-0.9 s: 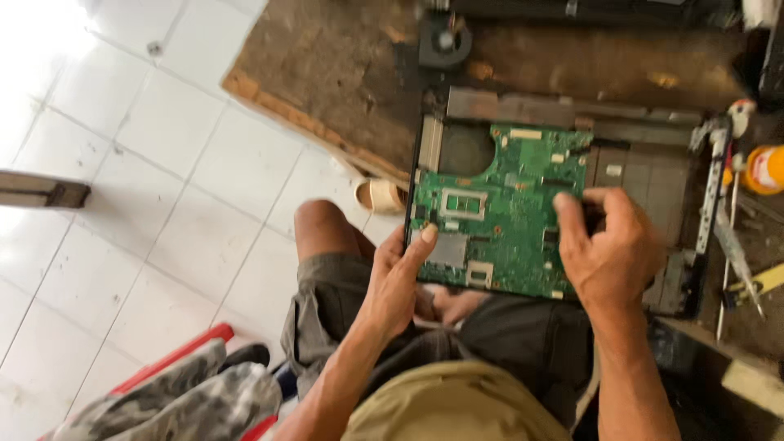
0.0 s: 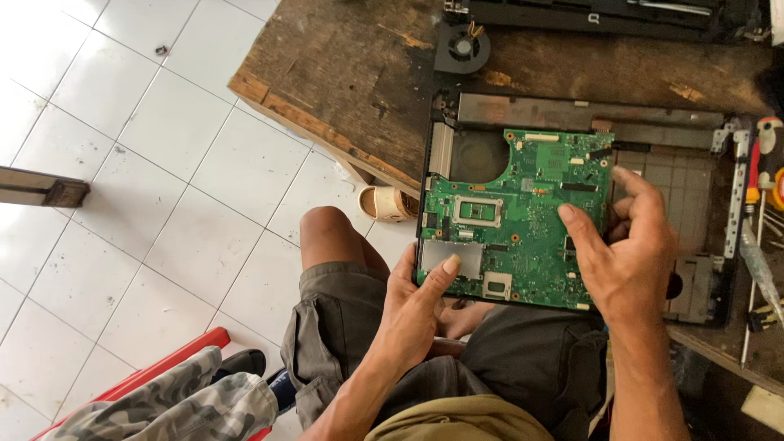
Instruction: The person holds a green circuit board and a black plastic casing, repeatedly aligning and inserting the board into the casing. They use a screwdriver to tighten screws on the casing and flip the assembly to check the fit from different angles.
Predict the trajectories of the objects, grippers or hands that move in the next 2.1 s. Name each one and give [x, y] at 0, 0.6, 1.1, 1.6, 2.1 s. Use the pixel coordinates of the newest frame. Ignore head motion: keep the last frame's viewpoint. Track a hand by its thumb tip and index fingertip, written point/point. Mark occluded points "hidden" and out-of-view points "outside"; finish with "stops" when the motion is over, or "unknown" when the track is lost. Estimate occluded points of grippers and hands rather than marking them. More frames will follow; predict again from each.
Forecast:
left hand: [454, 264]/[453, 243] [447, 260]/[442, 254] [455, 277]/[447, 282] [538, 288]/[529, 281] [526, 280]/[542, 284]
right hand: [568, 214]/[616, 178] [547, 226]/[609, 178] [590, 270]/[625, 227] [607, 299]/[627, 257] [600, 311]/[633, 257]

